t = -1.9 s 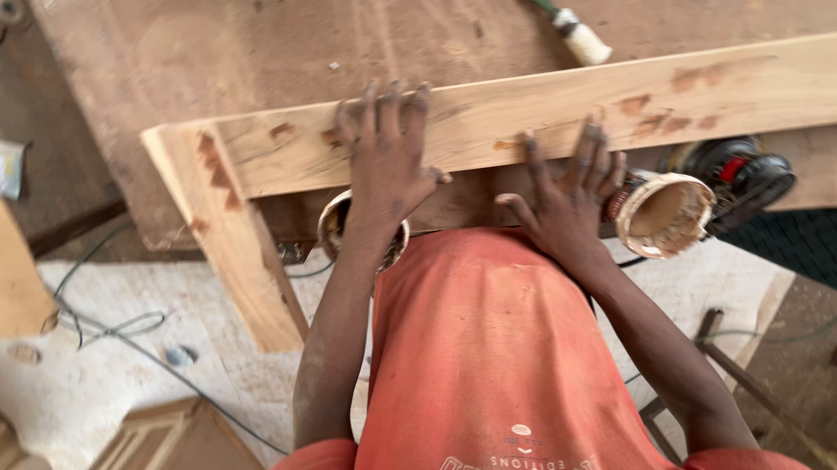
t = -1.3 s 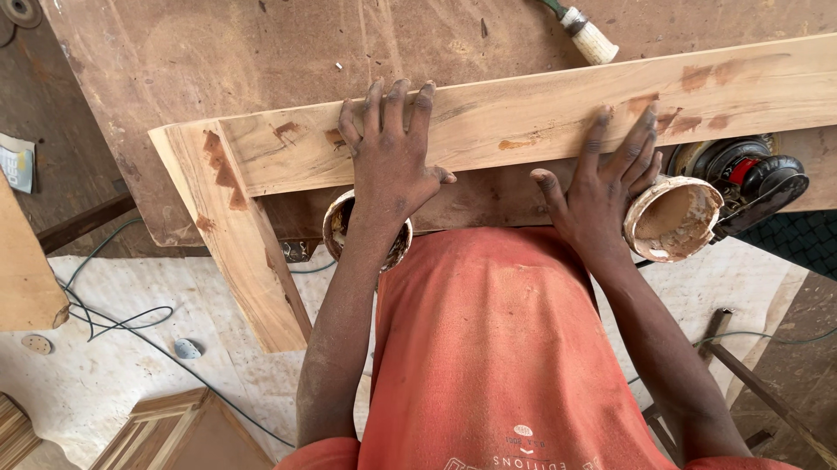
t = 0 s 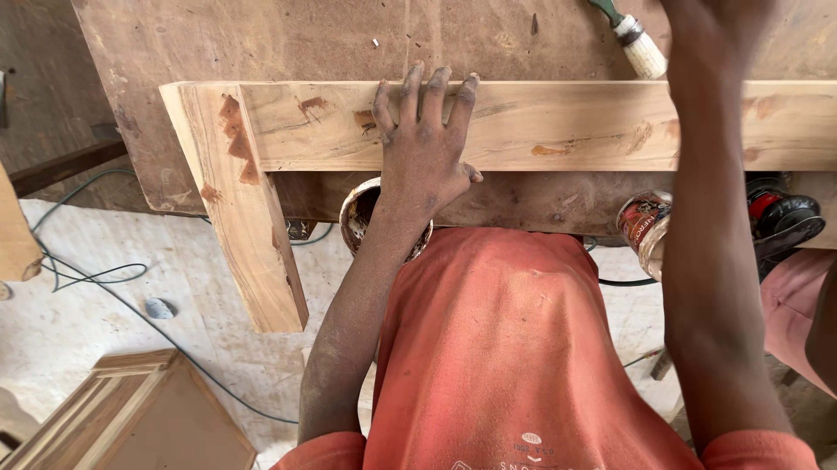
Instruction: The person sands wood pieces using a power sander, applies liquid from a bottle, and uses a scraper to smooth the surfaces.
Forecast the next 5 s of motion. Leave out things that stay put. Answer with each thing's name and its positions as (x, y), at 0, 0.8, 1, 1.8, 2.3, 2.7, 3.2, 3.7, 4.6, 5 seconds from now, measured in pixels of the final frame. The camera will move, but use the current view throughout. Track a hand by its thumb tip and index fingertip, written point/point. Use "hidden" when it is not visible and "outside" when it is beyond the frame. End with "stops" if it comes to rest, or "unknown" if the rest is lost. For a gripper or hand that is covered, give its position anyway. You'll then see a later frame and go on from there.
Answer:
small white glue bottle: hidden (657, 169) (659, 169) (659, 169) (657, 167) (653, 168) (643, 169) (634, 170) (616, 172) (624, 170)

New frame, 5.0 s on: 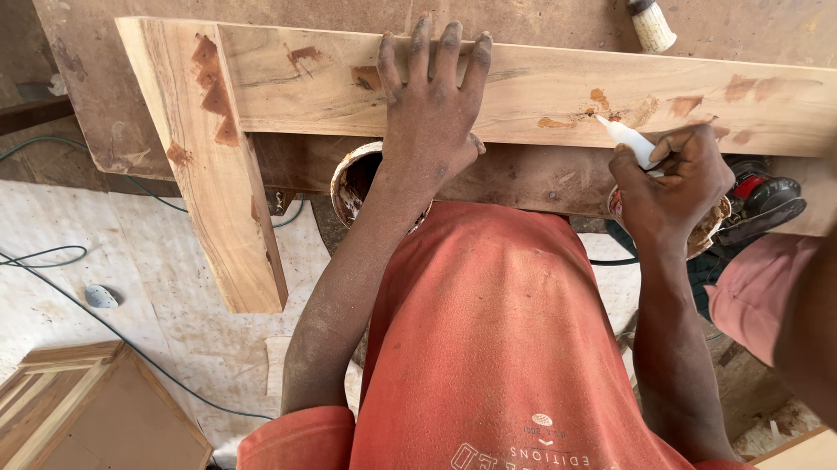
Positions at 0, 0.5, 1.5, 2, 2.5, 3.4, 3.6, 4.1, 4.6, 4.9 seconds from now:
small white glue bottle: (632, 141) (632, 140) (634, 139) (627, 140) (623, 141) (616, 141) (615, 140) (638, 142) (673, 115) (661, 110)
right hand: (630, 153)/(659, 169) (629, 147)/(664, 175) (634, 148)/(666, 178) (627, 148)/(660, 177) (623, 148)/(656, 177) (614, 150)/(643, 178) (613, 147)/(644, 176) (638, 149)/(659, 155) (662, 116)/(693, 86) (645, 109)/(682, 83)

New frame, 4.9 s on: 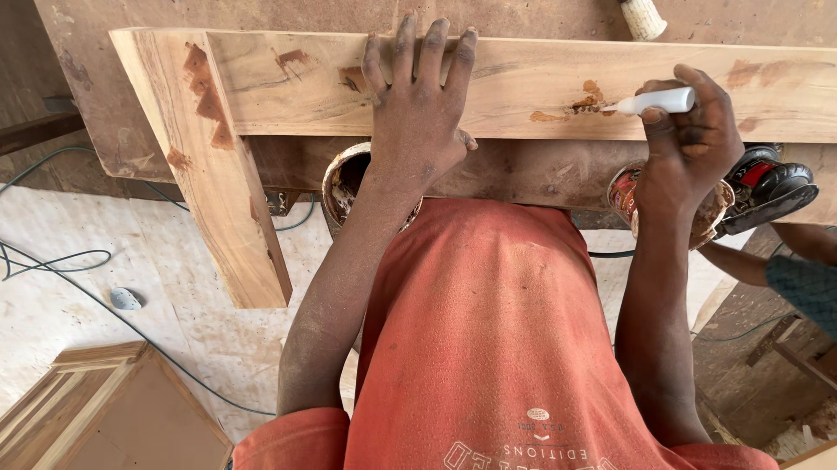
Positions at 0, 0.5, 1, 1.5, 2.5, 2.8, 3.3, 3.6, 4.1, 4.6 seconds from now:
small white glue bottle: (658, 102) (657, 101) (662, 101) (675, 101) (650, 103) (646, 101) (646, 102) (639, 107) (634, 104) (625, 104)
right hand: (641, 101)/(679, 73) (639, 100)/(672, 82) (640, 99)/(677, 84) (658, 92)/(691, 83) (633, 100)/(665, 86) (628, 97)/(662, 86) (629, 99)/(661, 88) (623, 101)/(657, 89) (616, 97)/(648, 85) (610, 99)/(633, 86)

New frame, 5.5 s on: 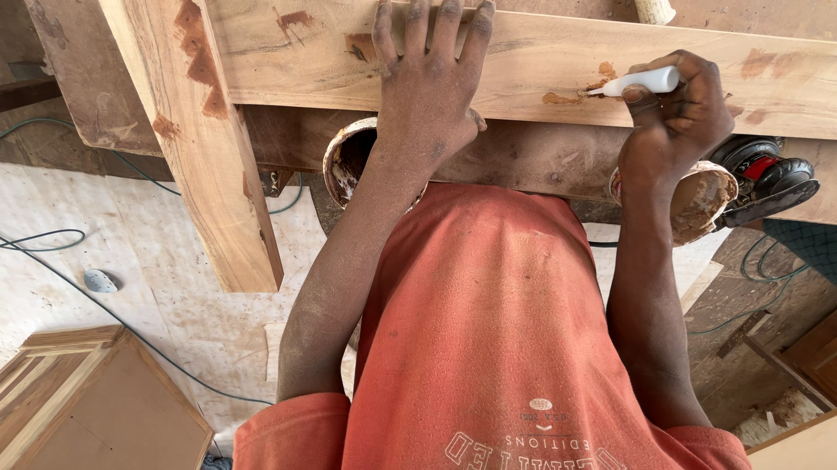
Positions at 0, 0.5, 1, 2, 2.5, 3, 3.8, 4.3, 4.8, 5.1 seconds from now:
small white glue bottle: (641, 82) (646, 81) (637, 80) (673, 78) (767, 12) hidden hidden hidden hidden hidden
left hand: (477, 116)/(485, 8) (477, 114)/(487, 7) (479, 114)/(484, 8) (480, 117)/(481, 7) (477, 118)/outside (478, 118)/outside (475, 118)/outside (476, 114)/outside stops
right hand: (629, 77)/(657, 61) (627, 69)/(660, 60) (623, 79)/(650, 65) (664, 70)/(685, 66) (769, 27)/(798, 14) outside (710, 47)/(741, 20) (581, 126)/(676, 55) (570, 143)/(628, 90) (562, 134)/(640, 72)

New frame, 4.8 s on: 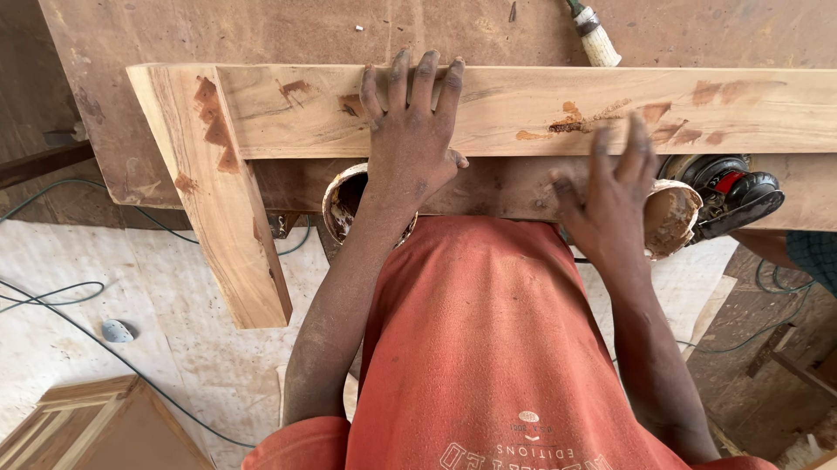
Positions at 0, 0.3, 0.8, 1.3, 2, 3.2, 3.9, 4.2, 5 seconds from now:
right hand: (550, 181)/(596, 132) (542, 173)/(604, 117) (516, 182)/(589, 127) (508, 192)/(576, 126) (512, 192)/(590, 137) (542, 171)/(627, 124) (497, 196)/(561, 136) (491, 195)/(540, 133) (557, 169)/(646, 137)

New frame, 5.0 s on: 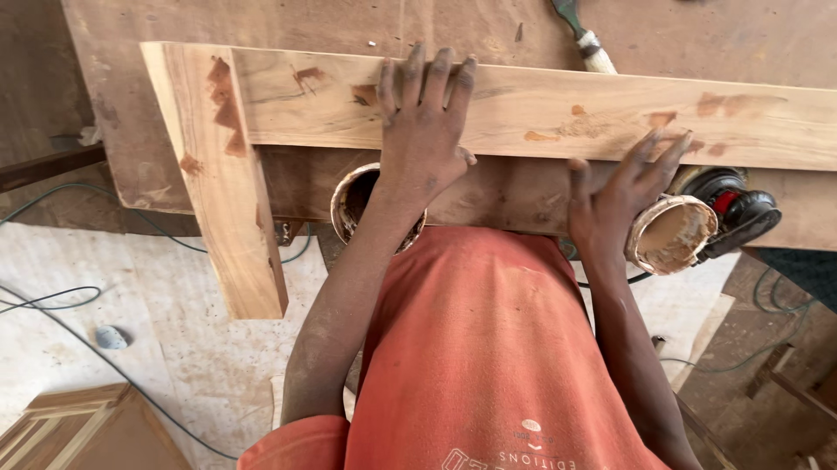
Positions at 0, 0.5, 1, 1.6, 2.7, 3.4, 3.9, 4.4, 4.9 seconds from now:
small white glue bottle: hidden outside outside outside (660, 66) (625, 151) (629, 153) (619, 155) (634, 149)
left hand: (469, 156)/(468, 63) (475, 152)/(474, 53) (505, 103)/(468, 49) (487, 129)/(463, 54) (468, 159)/(464, 69) (464, 154)/(471, 61) (469, 154)/(471, 62) stops
right hand: (571, 163)/(658, 133) (663, 156)/(672, 182) (643, 148)/(656, 141) (666, 27)/(681, 10) (653, 74)/(660, 40) (616, 155)/(626, 134) (619, 159)/(632, 138) (609, 156)/(620, 144) (624, 150)/(635, 146)

